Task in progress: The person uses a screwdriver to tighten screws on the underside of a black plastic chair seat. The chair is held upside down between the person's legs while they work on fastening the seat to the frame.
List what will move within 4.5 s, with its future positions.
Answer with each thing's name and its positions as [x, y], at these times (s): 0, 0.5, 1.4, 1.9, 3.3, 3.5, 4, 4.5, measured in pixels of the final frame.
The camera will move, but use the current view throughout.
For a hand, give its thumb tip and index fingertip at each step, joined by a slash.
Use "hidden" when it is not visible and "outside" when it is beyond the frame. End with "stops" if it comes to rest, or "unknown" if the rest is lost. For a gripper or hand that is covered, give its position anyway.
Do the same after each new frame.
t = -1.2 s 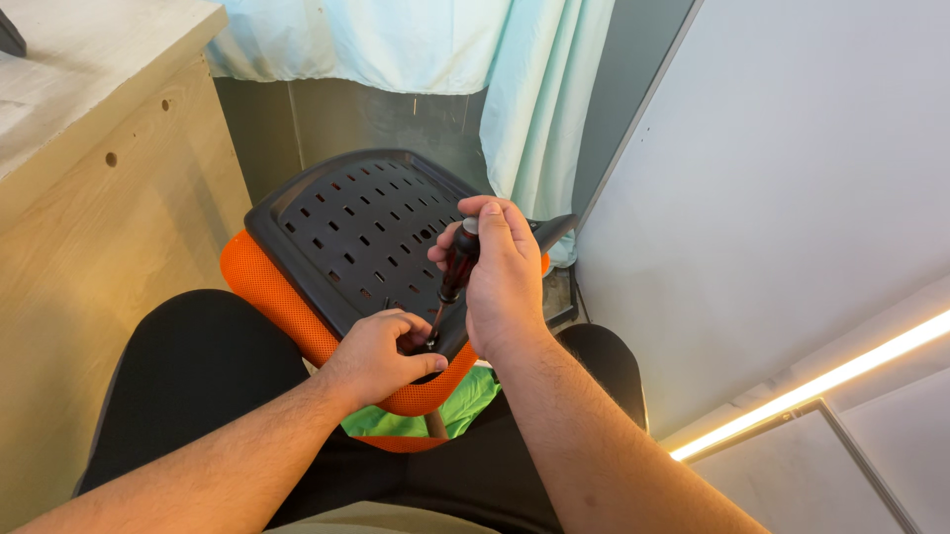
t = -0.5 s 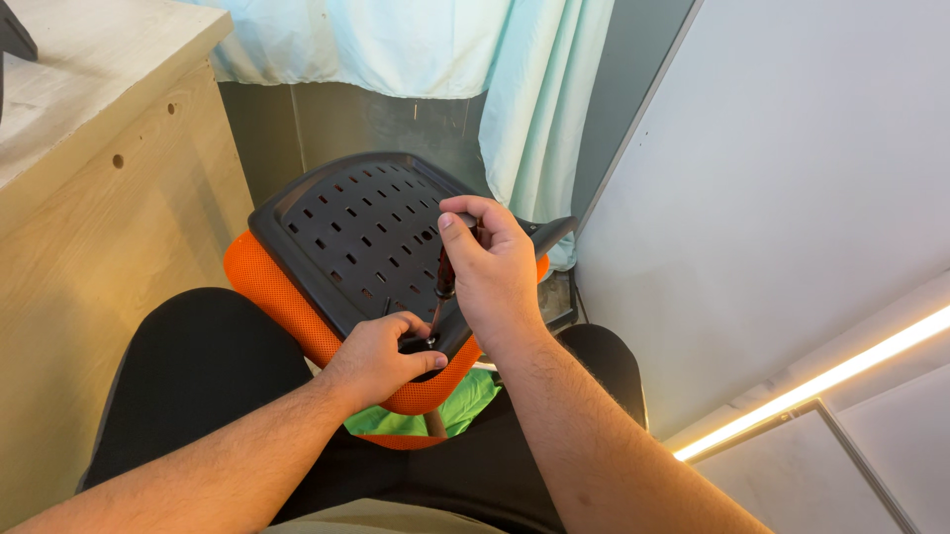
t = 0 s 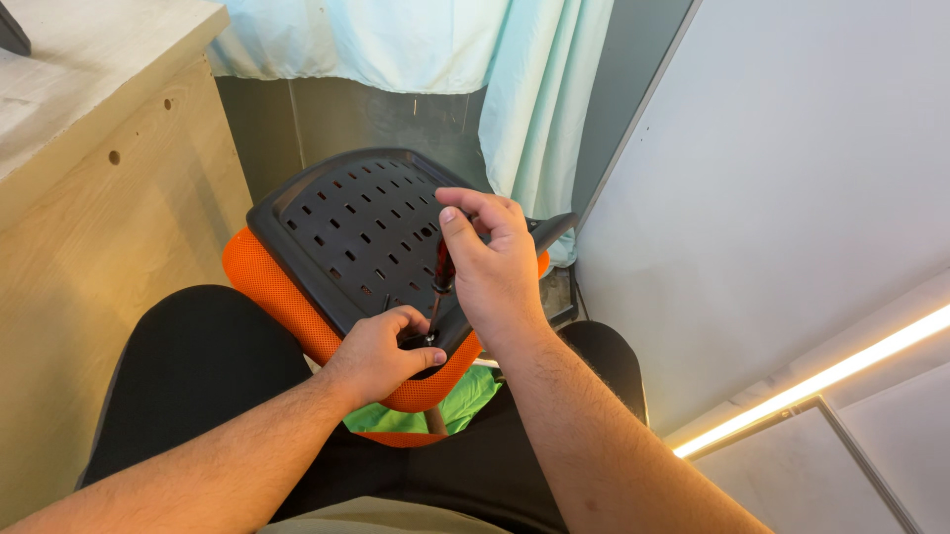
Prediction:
left hand: [441, 359]/[425, 336] [440, 357]/[426, 335] [439, 356]/[424, 339] [442, 358]/[428, 338] [437, 290]/[453, 280] [441, 296]/[445, 282] [433, 289]/[441, 284] [432, 285]/[443, 279]
right hand: [457, 211]/[443, 202] [450, 217]/[443, 203] [455, 218]/[442, 208] [457, 211]/[434, 206] [483, 211]/[449, 224] [477, 209]/[446, 220] [468, 203]/[442, 214] [460, 206]/[429, 218]

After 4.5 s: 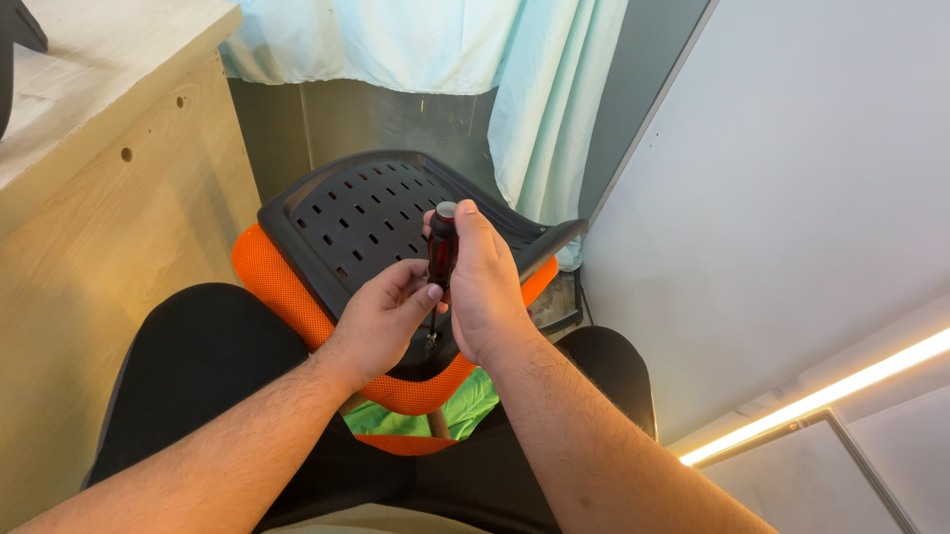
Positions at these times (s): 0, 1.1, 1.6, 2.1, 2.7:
left hand: [437, 286]/[448, 280] [437, 284]/[454, 275] [443, 319]/[430, 283] [430, 336]/[437, 328] [430, 339]/[437, 329]
right hand: [466, 207]/[435, 219] [478, 200]/[449, 206] [436, 217]/[428, 190] [442, 216]/[436, 187] [445, 215]/[435, 181]

